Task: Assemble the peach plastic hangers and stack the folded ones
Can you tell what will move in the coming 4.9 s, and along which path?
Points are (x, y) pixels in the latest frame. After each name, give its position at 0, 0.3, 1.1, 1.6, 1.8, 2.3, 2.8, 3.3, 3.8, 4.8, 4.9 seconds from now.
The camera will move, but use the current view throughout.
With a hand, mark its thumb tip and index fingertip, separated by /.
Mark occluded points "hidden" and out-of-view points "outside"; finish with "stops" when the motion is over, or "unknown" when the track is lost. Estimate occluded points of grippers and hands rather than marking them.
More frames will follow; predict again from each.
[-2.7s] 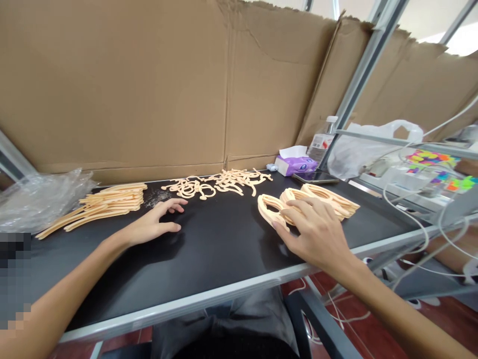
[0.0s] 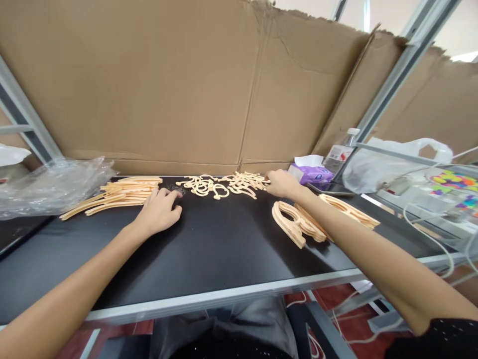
peach plastic hanger hook: hidden hidden hidden (213, 194) (210, 193) (209, 178) (210, 176) (210, 182) (207, 181) (203, 191) (203, 192)
curved peach hanger arm: hidden hidden hidden hidden (151, 199) (174, 210) (180, 215) (196, 214) (194, 213) (198, 212) (198, 213)
left hand: (178, 207)/(181, 198) (178, 208)/(181, 198) (151, 204)/(155, 199) (146, 204)/(153, 197) (146, 207)/(155, 201) (181, 207)/(189, 202) (187, 211)/(183, 213) (188, 218)/(192, 217) (184, 216)/(187, 216) (196, 213)/(192, 215) (197, 213)/(193, 215)
right hand: (270, 188)/(266, 181) (271, 187)/(267, 183) (214, 203)/(211, 201) (216, 198)/(206, 190) (208, 197)/(204, 195) (203, 197)/(204, 197) (204, 193)/(203, 195) (209, 197)/(206, 199) (205, 200)/(204, 205) (207, 205)/(206, 209) (207, 205)/(206, 208)

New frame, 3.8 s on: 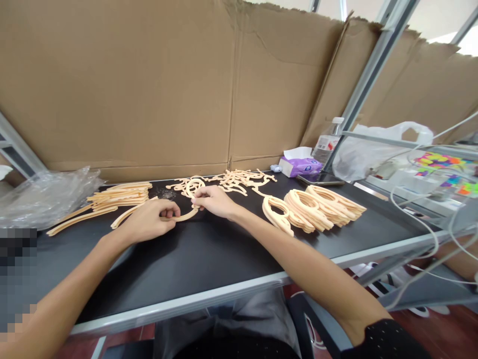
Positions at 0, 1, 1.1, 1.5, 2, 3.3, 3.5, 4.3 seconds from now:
peach plastic hanger hook: (194, 183) (191, 194) (191, 194) (191, 196) (190, 198) (188, 199) (188, 200) (180, 201)
left hand: (174, 220)/(177, 220) (185, 216)/(183, 218) stops
right hand: (194, 203)/(193, 207) (196, 207)/(195, 211) (196, 207)/(195, 210) (197, 209)/(197, 213) (196, 210)/(196, 213) (196, 215)/(199, 218) (197, 215)/(198, 218) (191, 213)/(191, 216)

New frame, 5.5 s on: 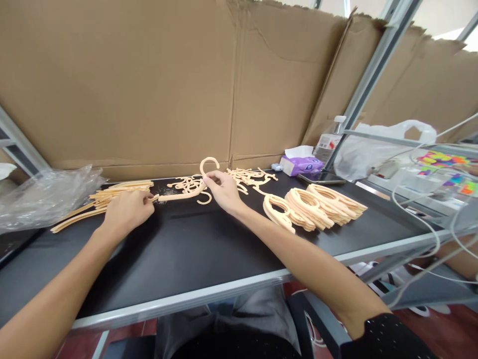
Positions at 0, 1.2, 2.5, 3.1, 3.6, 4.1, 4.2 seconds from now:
peach plastic hanger hook: (205, 164) (211, 163) (169, 175) (167, 174) (155, 170) (140, 165) (155, 169)
curved peach hanger arm: (181, 195) (181, 189) (129, 215) (131, 213) hidden hidden hidden
curved peach hanger arm: (152, 199) (189, 215) (179, 224) (184, 211) (190, 200) (191, 181) (203, 185)
left hand: (148, 201)/(152, 199) (179, 212)/(181, 214) (177, 195)/(176, 198) (175, 194)/(175, 197) unknown
right hand: (204, 178)/(202, 181) (207, 176)/(206, 178) (192, 206)/(182, 206) (188, 209)/(189, 211) (196, 199)/(198, 205) (192, 191)/(201, 178) (185, 195)/(188, 190)

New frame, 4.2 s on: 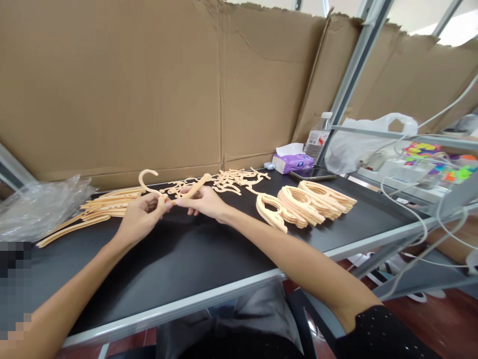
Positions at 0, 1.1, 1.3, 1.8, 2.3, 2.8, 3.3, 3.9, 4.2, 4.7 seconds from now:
peach plastic hanger hook: (143, 177) (176, 220) (177, 221) (182, 211) (180, 211) (168, 213) (155, 194) (152, 179) (148, 176) (160, 165)
curved peach hanger arm: hidden hidden hidden hidden (125, 223) hidden hidden hidden hidden (157, 202)
curved peach hanger arm: (193, 189) (198, 192) (198, 195) (199, 196) (201, 195) (200, 195) (200, 189) (189, 200) (182, 200) (183, 194)
left hand: (173, 202)/(168, 207) (171, 213)/(181, 209) (173, 215)/(183, 212) (177, 217)/(181, 218) (176, 218)/(178, 220) (176, 217)/(178, 219) (174, 210)/(174, 213) (166, 200)/(167, 202) (164, 199)/(166, 203) (152, 194)/(158, 192)
right hand: (176, 201)/(179, 195) (186, 200)/(183, 200) (186, 203)/(182, 203) (187, 205)/(184, 206) (185, 205)/(185, 204) (183, 204)/(184, 203) (182, 198)/(184, 199) (205, 173)/(203, 175) (191, 188)/(190, 192) (191, 193)/(192, 201)

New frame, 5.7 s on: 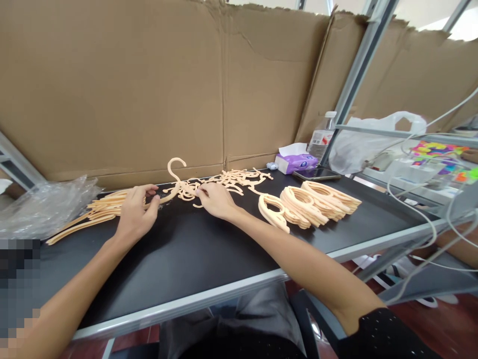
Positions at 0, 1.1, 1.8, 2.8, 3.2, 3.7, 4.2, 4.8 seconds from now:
peach plastic hanger hook: (171, 164) (155, 179) (159, 181) (161, 194) (163, 196) (168, 202) (167, 203) hidden
curved peach hanger arm: (164, 199) hidden hidden (112, 235) (112, 232) (111, 237) (109, 243) (105, 253)
curved peach hanger arm: (189, 191) (192, 209) (194, 212) (191, 214) (191, 214) (191, 214) (190, 217) (190, 218)
small peach plastic end piece: hidden hidden (216, 191) (197, 198) (200, 199) (195, 205) (195, 204) (191, 205)
left hand: (157, 197)/(157, 191) (170, 202)/(168, 209) (173, 203)/(169, 212) (170, 208)/(165, 214) (170, 209)/(164, 215) (169, 209)/(164, 213) (165, 209)/(165, 211) (183, 214)/(183, 216)
right hand: (198, 190)/(199, 199) (227, 186)/(224, 185) (220, 193)/(218, 191) (194, 195)/(199, 200) (202, 199)/(203, 203) (200, 206)/(202, 208) (200, 206)/(202, 207) (194, 207)/(197, 209)

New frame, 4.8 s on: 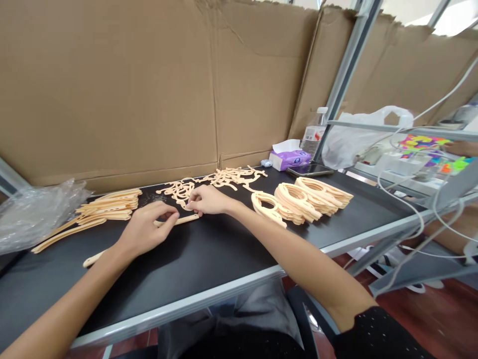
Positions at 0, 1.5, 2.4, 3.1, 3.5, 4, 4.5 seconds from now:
peach plastic hanger hook: hidden (114, 210) (114, 214) (112, 214) (113, 215) (111, 216) (104, 218)
curved peach hanger arm: (95, 259) (110, 232) (111, 233) (108, 238) (104, 241) (101, 243) (95, 244)
small peach plastic end piece: (184, 205) (191, 210) (194, 213) (194, 212) (193, 212) (196, 208) (199, 205)
right hand: (188, 207)/(191, 210) (191, 210)/(199, 216) (194, 215)/(198, 219) (193, 212)/(194, 215) (193, 210)/(194, 215) (192, 210)/(195, 216) (204, 185)/(205, 191)

